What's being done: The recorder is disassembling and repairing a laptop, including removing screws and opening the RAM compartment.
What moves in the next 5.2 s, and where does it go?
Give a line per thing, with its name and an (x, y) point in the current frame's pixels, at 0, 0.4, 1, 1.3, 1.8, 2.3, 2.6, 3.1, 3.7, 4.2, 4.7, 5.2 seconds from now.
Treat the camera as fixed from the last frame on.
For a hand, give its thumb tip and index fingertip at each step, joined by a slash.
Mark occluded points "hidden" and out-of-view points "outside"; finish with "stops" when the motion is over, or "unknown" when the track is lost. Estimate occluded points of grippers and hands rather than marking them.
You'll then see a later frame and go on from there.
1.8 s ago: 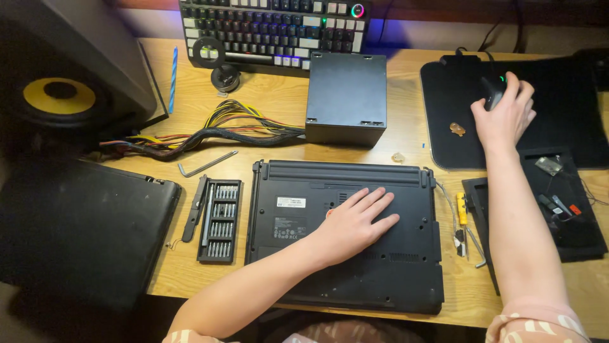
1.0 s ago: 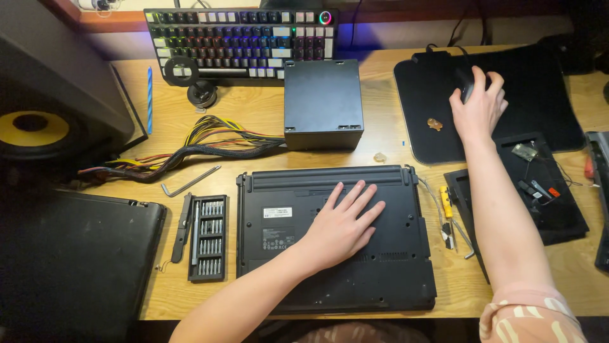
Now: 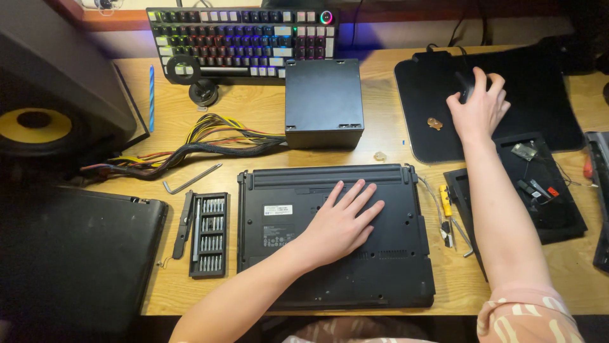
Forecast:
yellow-handled screwdriver: (446, 207) (446, 207) (446, 207) (446, 207) (446, 207) (446, 207) (446, 207) (446, 207) (444, 190) (440, 179) (432, 200) (456, 199)
left hand: (369, 230)/(380, 203) (362, 229)/(370, 212) (358, 230)/(362, 211) (355, 230)/(360, 215) (356, 234)/(362, 221) (354, 234)/(361, 222) (352, 237)/(354, 213) (342, 252)/(342, 222) (342, 255)/(341, 227) stops
right hand: (457, 96)/(478, 67) (457, 97)/(476, 74) (456, 98)/(472, 77) (455, 98)/(466, 79) (456, 99)/(470, 76) (458, 100)/(466, 79) (456, 104)/(482, 70) (443, 163)/(444, 161) (435, 191)/(442, 183) (430, 186)/(433, 170) (423, 202)/(426, 182) outside

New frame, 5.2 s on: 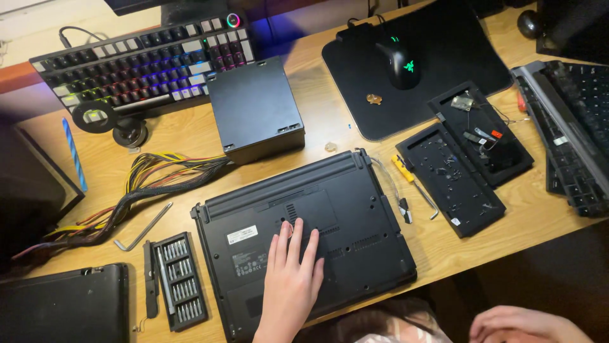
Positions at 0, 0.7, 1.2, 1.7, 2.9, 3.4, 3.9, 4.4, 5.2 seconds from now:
yellow-handled screwdriver: (407, 174) (407, 174) (407, 174) (407, 174) (349, 261) (349, 282) (352, 265) (366, 235) (468, 178)
vented RAM compartment cover: (310, 212) (310, 212) (310, 212) (310, 212) (310, 212) (310, 212) (313, 208) (326, 219) (422, 169)
left hand: (321, 261)/(314, 231) (312, 258)/(311, 229) (319, 255)/(314, 226) (318, 248)/(309, 220) (313, 251)/(299, 212) (312, 242)/(302, 208) (294, 236)/(301, 211) (306, 239)/(313, 227) (361, 311)/(355, 279)
right hand: (488, 326)/(475, 331) (564, 252)/(562, 256) (608, 236)/(599, 240) (581, 211)/(565, 215) (346, 261)/(348, 252) (347, 276)/(338, 269) (345, 264)/(346, 257) (347, 237)/(346, 215) (444, 180)/(444, 162)

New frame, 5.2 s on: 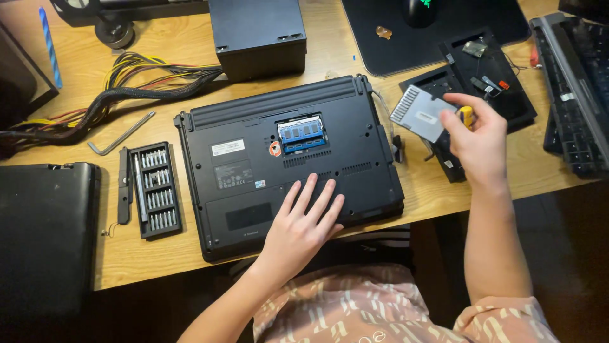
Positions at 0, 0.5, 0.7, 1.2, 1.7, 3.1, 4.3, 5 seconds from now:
yellow-handled screwdriver: (465, 115) (384, 184) (380, 185) (374, 179) (376, 158) (403, 196) (396, 193) (421, 195)
vented RAM compartment cover: (422, 113) (340, 189) (336, 182) (350, 168) (351, 155) (345, 212) (114, 186) (19, 220)
left hand: (340, 227)/(340, 195) (316, 199)/(318, 187) (308, 206)/(314, 190) (280, 206)/(266, 171) (283, 218)/(273, 187) (344, 216)/(345, 217) (119, 211)/(104, 200) (211, 208)/(206, 186)
right hand: (442, 115)/(445, 99) (368, 189)/(365, 177) (365, 198)/(358, 181) (361, 195)/(355, 168) (362, 177)/(356, 141) (370, 202)/(374, 192) (378, 197)/(371, 190) (431, 174)/(407, 172)

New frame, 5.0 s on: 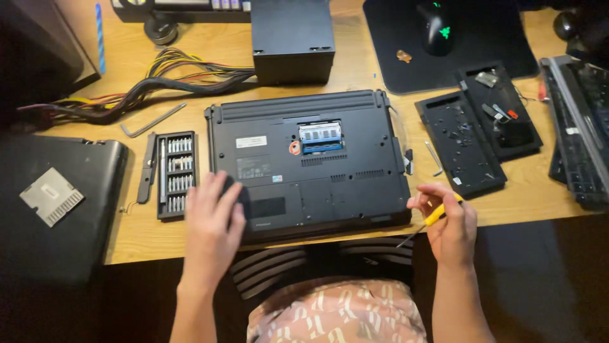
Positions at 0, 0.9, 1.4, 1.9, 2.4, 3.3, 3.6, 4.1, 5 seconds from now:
yellow-handled screwdriver: (434, 215) (449, 216) (449, 204) (370, 200) (431, 171) (410, 158) stops
left hand: (231, 207)/(230, 185) (304, 217)/(296, 188) (303, 257)/(314, 225) (301, 238)/(288, 203) (299, 237)/(289, 201) (292, 238)/(282, 204) (190, 205)/(178, 190) (156, 161)/(151, 156) (174, 157)/(156, 149)
right hand: (445, 196)/(422, 192) (490, 200)/(450, 219) (464, 197)/(453, 203) (363, 198)/(363, 188) (423, 167)/(426, 161) (435, 175)/(434, 170) (437, 172)/(435, 166) (432, 164)/(429, 156) (288, 211)/(279, 199)

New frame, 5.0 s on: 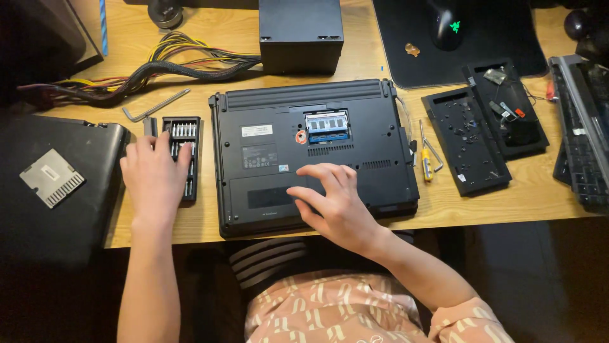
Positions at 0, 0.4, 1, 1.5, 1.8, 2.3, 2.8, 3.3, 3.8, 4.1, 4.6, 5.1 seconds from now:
black screwdriver bit case: (181, 158) (184, 154) (339, 186) (379, 194) (384, 195) (378, 196) (360, 194) (180, 187) (181, 180) stops
silver precision screwdriver: (167, 160) (167, 160) (167, 160) (167, 160) (167, 160) (362, 191) (396, 210) (400, 164) (397, 159) (354, 201) (375, 225) (379, 230)
left hand: (186, 146)/(168, 136) (202, 158)/(171, 137) (346, 213)/(323, 161) (366, 218)/(374, 195) (368, 223)/(371, 194) (369, 225)/(370, 198) (366, 238)/(354, 197) (194, 209)/(189, 193) (186, 197)/(152, 185) (325, 227)/(319, 201) (349, 230)/(347, 223) (341, 240)/(341, 231)
right hand: (303, 203)/(295, 190) (298, 207)/(290, 195) (350, 181)/(340, 166) (394, 170)/(409, 139) (381, 179)/(381, 158) (366, 182)/(370, 164) (423, 199)/(428, 183) (407, 159)/(411, 154) (392, 165)/(391, 155) (370, 210)/(361, 194) (388, 232)/(387, 219) (383, 227)/(379, 205)

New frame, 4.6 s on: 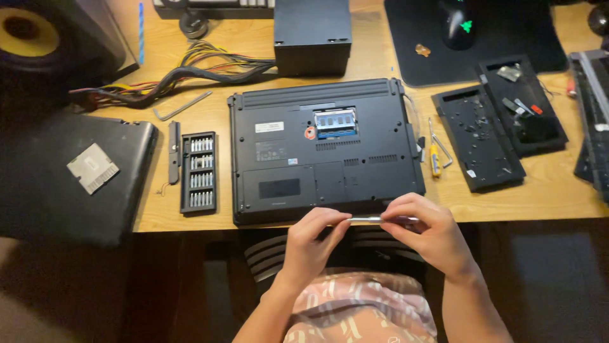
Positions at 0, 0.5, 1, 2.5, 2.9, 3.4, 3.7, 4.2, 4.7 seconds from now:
silver precision screwdriver: (376, 220) (377, 225) (376, 215) (337, 179) (336, 178) (346, 173) (339, 179) (343, 180) (340, 183)
left hand: (346, 222)/(344, 215) (339, 233)/(338, 224) (337, 224)/(337, 213) (336, 216)/(332, 198) (337, 215)/(333, 198) (335, 214)/(333, 198) stops
right hand: (386, 226)/(386, 213) (381, 222)/(378, 200) (380, 214)/(378, 208) (336, 173)/(340, 158) (334, 179)/(331, 159) (339, 172)/(342, 148) (330, 182)/(328, 156) (336, 179)/(350, 158) (334, 178)/(334, 161)

